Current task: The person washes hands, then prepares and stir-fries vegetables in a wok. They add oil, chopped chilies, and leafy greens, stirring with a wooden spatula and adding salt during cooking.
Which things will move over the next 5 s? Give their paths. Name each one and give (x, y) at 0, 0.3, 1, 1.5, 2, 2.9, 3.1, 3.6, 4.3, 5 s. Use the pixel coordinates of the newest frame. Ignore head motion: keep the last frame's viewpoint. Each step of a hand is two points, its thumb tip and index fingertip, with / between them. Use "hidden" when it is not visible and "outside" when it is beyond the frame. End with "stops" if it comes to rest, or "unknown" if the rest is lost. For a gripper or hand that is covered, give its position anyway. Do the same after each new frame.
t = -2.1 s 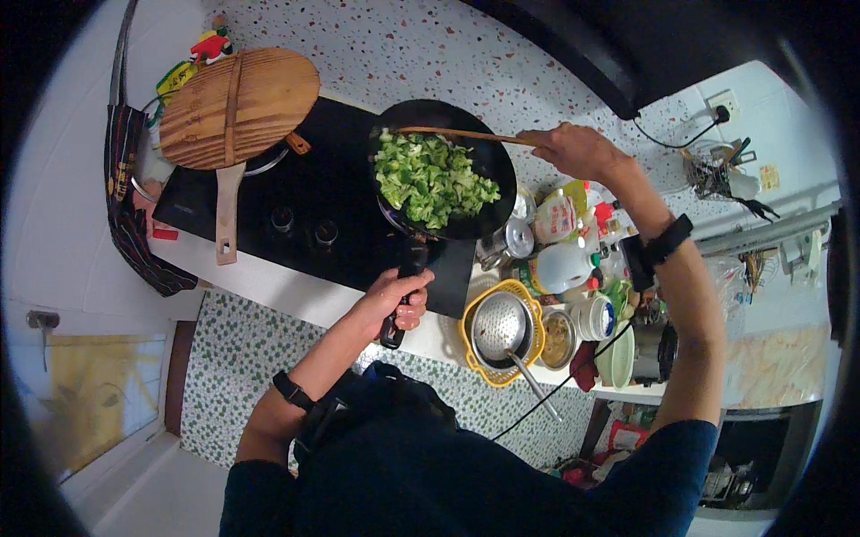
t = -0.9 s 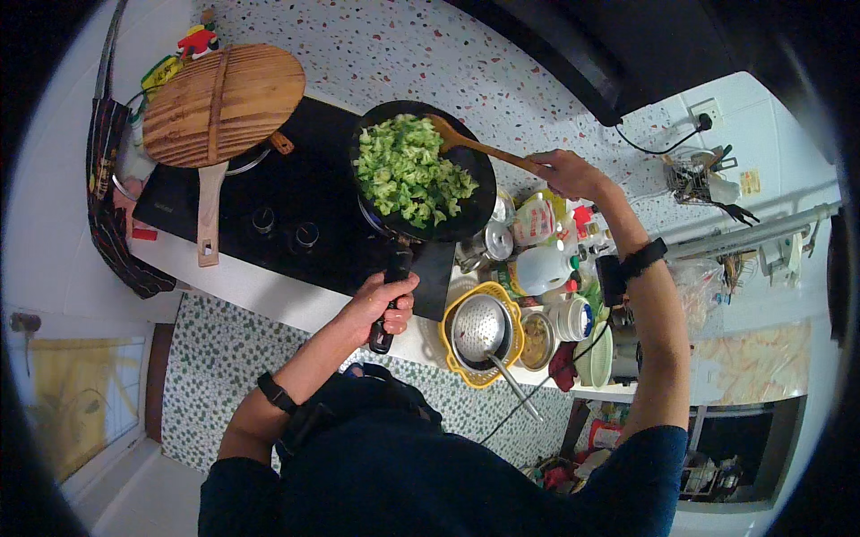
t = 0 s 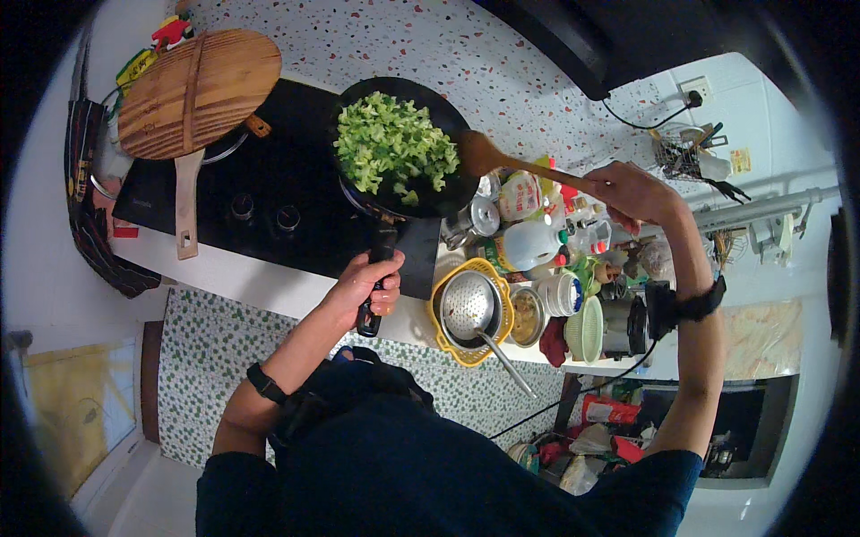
wooden spatula: (537, 170) (490, 156) (435, 115) (488, 221) (455, 132) (409, 221) stops
chopped green vegetables: (392, 145) (388, 144) (391, 165) (392, 163) (391, 152) stops
left hand: (400, 258)/(397, 262) (402, 259)/(402, 260) (400, 259)/(393, 263) (395, 253)/(396, 256) (397, 254)/(392, 260) (364, 247)/(376, 251) (352, 244)/(363, 250) stops
right hand: (581, 184)/(585, 199) (527, 168)/(536, 184) (507, 128)/(481, 109) (559, 245)/(533, 216) (516, 201)/(506, 171) (496, 194)/(499, 192) (464, 185)/(474, 185) (482, 179)/(481, 179) (486, 186)/(482, 185) (485, 190)/(483, 190)

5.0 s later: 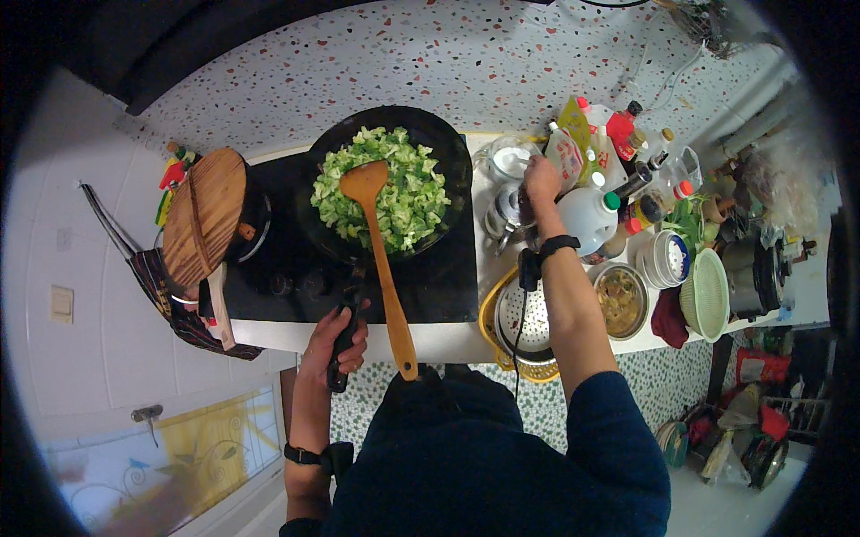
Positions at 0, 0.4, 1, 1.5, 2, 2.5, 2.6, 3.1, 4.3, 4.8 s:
wooden spatula: (383, 267) (383, 267) (383, 267) (385, 269) (315, 311) (290, 310) (289, 310) (294, 298) (329, 264) (332, 273)
small white plastic spoon: (524, 161) (518, 162) (527, 158) (532, 130) (420, 77) (424, 108) (402, 103) (422, 115) (521, 161) (533, 155)
left hand: (342, 309)/(363, 304) (344, 308)/(364, 304) (346, 308)/(343, 287) (405, 355)/(427, 334) (348, 409)/(359, 398) (325, 401)/(329, 385) (323, 399)/(329, 383) (324, 382)/(332, 363) (349, 357)/(366, 340) (352, 365)/(366, 351)
right hand: (530, 166)/(530, 165) (526, 164)/(525, 164) (542, 162)/(537, 165) (545, 140)/(537, 143) (459, 82)/(446, 77) (476, 96)/(461, 93) (450, 89)/(435, 86) (459, 101)/(449, 98) (527, 162)/(526, 164) (548, 156)/(546, 158)

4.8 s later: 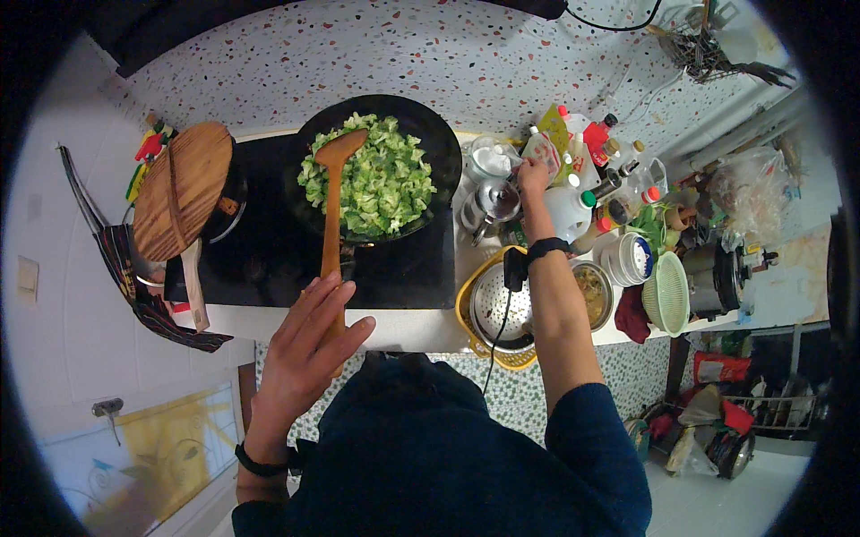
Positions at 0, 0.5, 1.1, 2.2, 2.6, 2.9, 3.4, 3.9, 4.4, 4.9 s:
wooden spatula: (331, 244) (308, 258) (291, 267) (405, 178) (463, 196) (451, 227) (462, 115) (426, 180) (511, 132) (451, 105)
small white plastic spoon: (511, 156) (512, 122) (443, 105) hidden hidden hidden hidden hidden hidden hidden
left hand: (348, 340)/(367, 323) (330, 348)/(348, 329) (319, 353)/(333, 335) (421, 332)/(449, 329) (321, 265)/(335, 285) (354, 282)/(367, 285) (362, 284)/(368, 288) (368, 286)/(373, 291) (364, 287)/(374, 286) (363, 287)/(362, 294)
right hand: (525, 157)/(522, 159) (532, 138)/(523, 134) (477, 110)/(466, 106) (425, 233)/(411, 243) (528, 279)/(515, 233) (491, 262)/(471, 237) (471, 135)/(471, 131) (491, 199)/(445, 171) (540, 133)/(547, 146) (482, 95)/(472, 89)

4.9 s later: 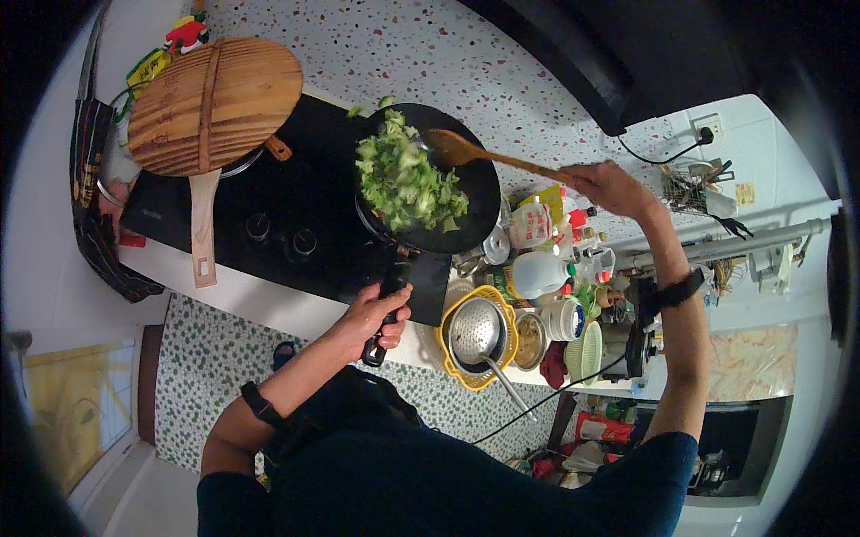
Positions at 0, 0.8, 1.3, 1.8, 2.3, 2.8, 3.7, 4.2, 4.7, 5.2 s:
wooden spatula: (513, 162) (514, 204) (542, 252) (503, 271) (534, 210) (488, 206) (500, 177) (465, 141) (528, 245) (517, 240)
chopped green vegetables: (407, 176) (411, 192) (411, 192) (411, 192) (418, 174) (417, 182) (407, 173) (405, 181) (421, 199) (420, 183)
small bunch of green vegetable bits: hidden (326, 124) (326, 117) (314, 178) hidden hidden hidden hidden hidden hidden
left hand: (410, 291)/(402, 297) (331, 169)/(329, 150) (332, 130)/(340, 117) (312, 181)/(315, 169) (386, 203)/(378, 211) (409, 285)/(411, 291) stops
right hand: (562, 178)/(552, 168) (601, 275)/(586, 237) (600, 336)/(598, 299) (577, 315)/(564, 292) (588, 247)/(574, 234) (549, 234)/(525, 203) (543, 200)/(540, 209) (527, 162)/(521, 153) (608, 281)/(587, 254) (542, 331)/(547, 313)

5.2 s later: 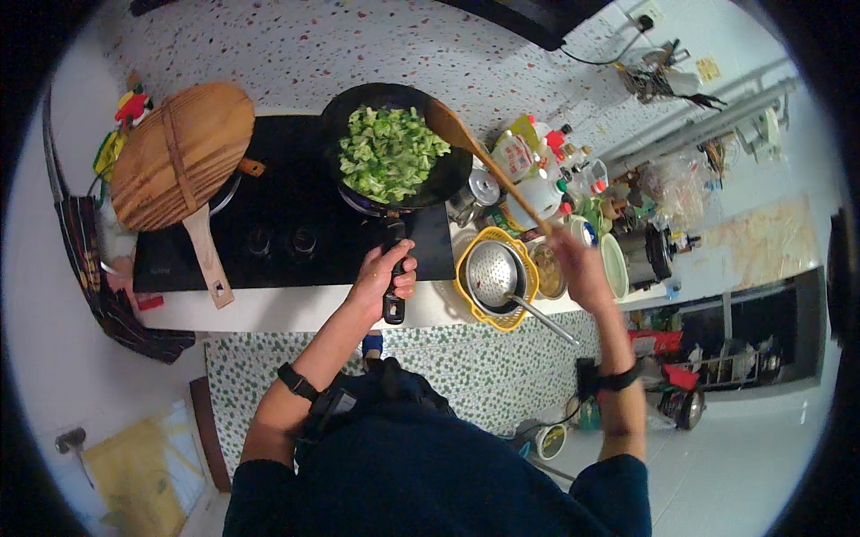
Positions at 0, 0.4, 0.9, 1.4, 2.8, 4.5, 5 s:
black wok with black handle: (396, 148) (405, 148) (402, 153) (404, 152) (414, 118) (399, 147) (397, 149)
wooden spatula: (494, 172) (665, 310) (651, 490) (657, 466) (419, 128) (444, 120) (476, 170)
chopped green vegetables: (390, 153) (378, 148) (374, 147) (376, 146) (393, 132) (388, 160) (392, 167)
left hand: (408, 244)/(412, 247) (382, 231)/(396, 237) (390, 234)/(402, 238) (396, 235)/(403, 239) (408, 240)/(398, 255) (394, 247)/(392, 258) (394, 243)/(394, 254)
right hand: (547, 249)/(547, 231) (593, 343)/(571, 353) (687, 536)/outside (688, 508)/(696, 516) (394, 235)/(377, 224) (506, 150)/(492, 134) (558, 193)/(535, 170)

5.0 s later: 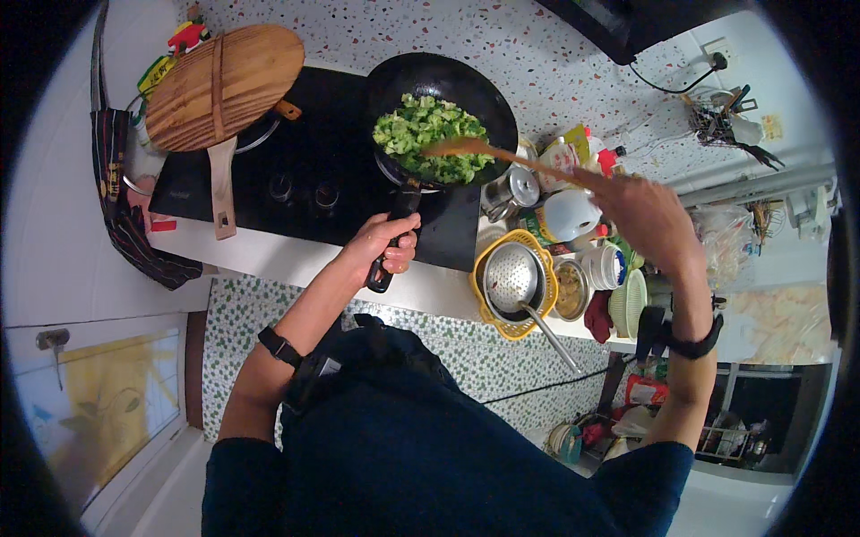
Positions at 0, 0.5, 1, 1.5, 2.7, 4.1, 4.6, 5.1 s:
wooden spatula: (517, 160) (544, 151) (653, 276) (583, 109) (497, 126) (459, 89) (536, 180) (544, 115)
chopped green vegetables: (431, 138) (426, 122) (438, 122) (438, 122) (437, 137) (424, 135) (423, 131) (421, 118)
left hand: (416, 216)/(413, 228) (419, 220)/(413, 232) (224, 276)/(234, 254) outside (414, 220)/(419, 230) stops
right hand: (598, 204)/(579, 174) (604, 205)/(597, 188) (666, 341)/(665, 325) (649, 146)/(637, 145) (585, 140)/(562, 118) (535, 87)/(520, 78) (605, 188)/(584, 164) (575, 132)/(587, 144)

